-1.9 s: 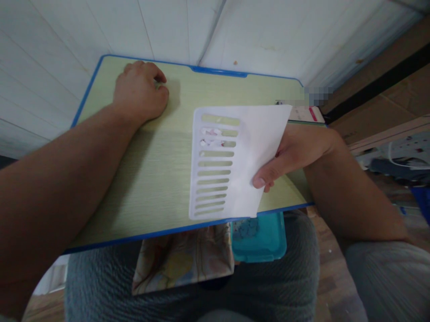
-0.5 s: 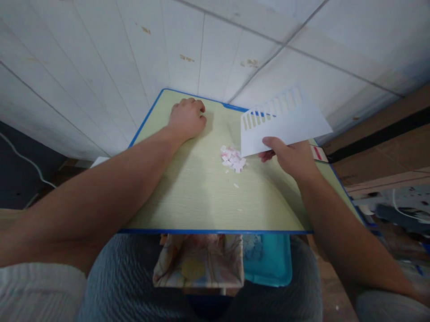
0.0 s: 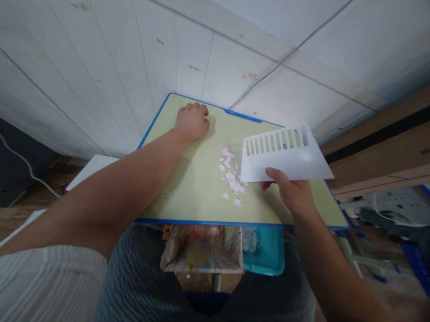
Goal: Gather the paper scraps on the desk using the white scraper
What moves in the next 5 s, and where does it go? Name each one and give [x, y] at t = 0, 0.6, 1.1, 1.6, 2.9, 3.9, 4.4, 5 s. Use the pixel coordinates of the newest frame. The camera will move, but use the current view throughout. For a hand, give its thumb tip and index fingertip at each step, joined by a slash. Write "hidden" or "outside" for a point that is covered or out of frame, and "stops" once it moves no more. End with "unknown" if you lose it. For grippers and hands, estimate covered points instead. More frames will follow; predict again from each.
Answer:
white slotted scraper: [284, 157] [287, 184] [307, 198] [304, 190] [304, 183] [299, 197] [302, 195] [304, 193]
small paper scrap: [237, 201] [237, 201] [262, 225] hidden hidden hidden hidden hidden
left hand: [203, 120]/[206, 116] [206, 121]/[206, 117] [204, 121]/[204, 116] [204, 121]/[202, 118] [201, 121]/[201, 120] [199, 120]/[199, 120] [201, 123]/[201, 120] [197, 157]/[197, 144]
right hand: [263, 166]/[267, 177] [267, 193]/[266, 215] [286, 208]/[293, 223] [284, 202]/[287, 217] [286, 193]/[287, 209] [282, 200]/[280, 219] [288, 199]/[283, 219] [289, 199]/[285, 220]

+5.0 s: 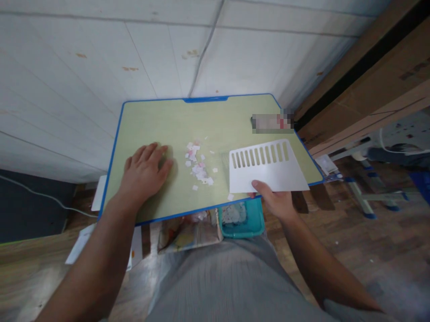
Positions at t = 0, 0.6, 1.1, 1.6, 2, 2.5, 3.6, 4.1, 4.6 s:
white slotted scraper: [265, 167] [269, 167] [253, 162] [262, 167] [259, 165] [259, 167] [245, 159] [259, 165] [261, 165]
small paper scrap: hidden hidden [219, 192] [229, 197] [229, 197] hidden hidden hidden hidden
small paper scrap: hidden hidden [208, 189] [208, 189] [208, 189] [208, 189] [208, 189] [233, 200] [238, 203]
right hand: [249, 178]/[254, 194] [255, 180]/[263, 189] [237, 176]/[243, 189] [247, 181]/[259, 191] [244, 179]/[253, 188] [246, 180]/[257, 187] [228, 176]/[238, 189] [246, 180]/[259, 184] [249, 178]/[262, 182]

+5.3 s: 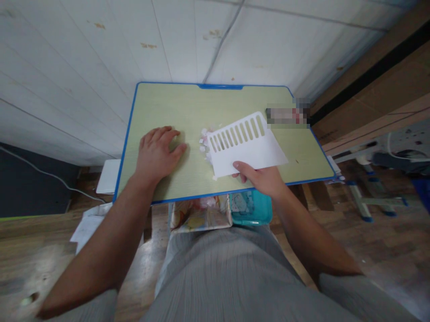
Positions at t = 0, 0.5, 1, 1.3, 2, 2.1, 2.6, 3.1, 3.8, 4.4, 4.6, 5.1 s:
white slotted scraper: [245, 146] [273, 153] [276, 149] [270, 147] [269, 155] [271, 154] [264, 134] [256, 154] [271, 152] [276, 154] stops
small paper scrap: [215, 178] [244, 188] hidden hidden hidden hidden hidden hidden hidden hidden hidden hidden
small paper scrap: [228, 157] [228, 157] [228, 157] [228, 157] [228, 157] [228, 157] [228, 157] [223, 185] [237, 180] [249, 185] [249, 184] [251, 188]
right hand: [229, 164]/[240, 175] [258, 167]/[269, 174] [258, 161]/[266, 171] [253, 159]/[260, 170] [258, 168]/[269, 172] [259, 165]/[270, 170] [247, 146]/[252, 156] [240, 168]/[251, 181] [254, 164]/[263, 175] [264, 165]/[275, 173] stops

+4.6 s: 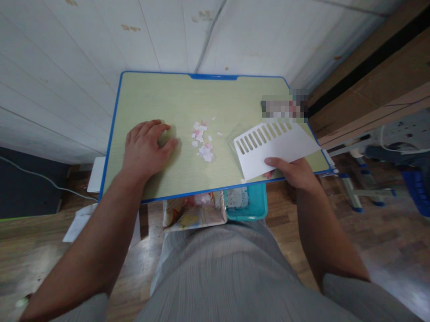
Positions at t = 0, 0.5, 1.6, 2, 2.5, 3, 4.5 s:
white slotted scraper: [273, 148] [272, 148] [272, 147] [264, 133] [262, 137] [262, 139] [275, 140]
left hand: [173, 140]/[168, 128] [174, 140]/[168, 127] [173, 139]/[168, 128] [171, 137]/[170, 129] [171, 133]/[171, 127] [169, 134]/[169, 130] [189, 118]/[193, 109]
right hand: [259, 158]/[270, 167] [257, 161]/[268, 167] [257, 160]/[265, 163] [245, 144]/[250, 151] [244, 148]/[247, 155] [243, 150]/[246, 158] [254, 151]/[256, 164]

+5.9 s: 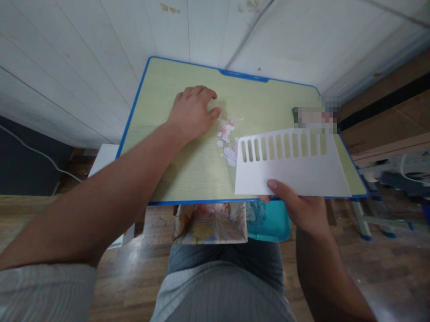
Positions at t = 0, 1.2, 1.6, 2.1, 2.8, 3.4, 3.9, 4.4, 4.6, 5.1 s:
white slotted scraper: [290, 165] [294, 143] [307, 144] [303, 150] [307, 148] [298, 104] [280, 146] [322, 128] [304, 129] [319, 143]
left hand: [224, 110]/[220, 100] [221, 109]/[218, 102] [215, 110]/[216, 100] [216, 110]/[216, 101] [213, 106]/[215, 97] [207, 100]/[210, 93] stops
right hand: [264, 179]/[270, 198] [267, 157]/[268, 174] [273, 155]/[273, 171] [275, 162]/[277, 180] [276, 159]/[278, 171] [283, 126]/[290, 119] [279, 152]/[271, 150] [295, 141]/[297, 153] [279, 140]/[285, 146] [292, 153]/[297, 163]

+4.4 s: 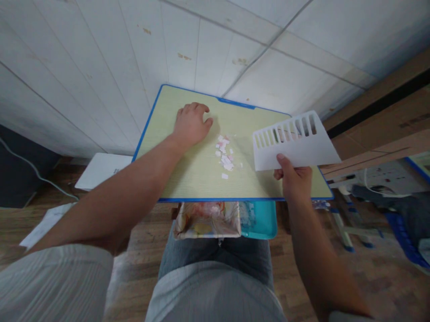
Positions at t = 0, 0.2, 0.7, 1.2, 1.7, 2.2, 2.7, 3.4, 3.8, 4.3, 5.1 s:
white slotted scraper: [293, 144] [281, 145] [293, 155] [297, 172] [295, 172] [287, 169] [263, 156] [263, 153] [260, 153] [285, 168] [296, 177]
small paper scrap: [224, 176] [224, 176] [224, 176] [224, 176] [224, 176] [224, 176] [224, 176] [224, 176] [225, 176] [246, 197] hidden
right hand: [275, 153]/[278, 163] [264, 151]/[269, 157] [274, 163]/[279, 171] [279, 181]/[286, 185] [279, 180]/[284, 184] [275, 173]/[279, 176] [260, 167]/[259, 160] [253, 170]/[258, 170] [240, 167]/[246, 180] [266, 180]/[277, 188] [283, 184]/[288, 188]

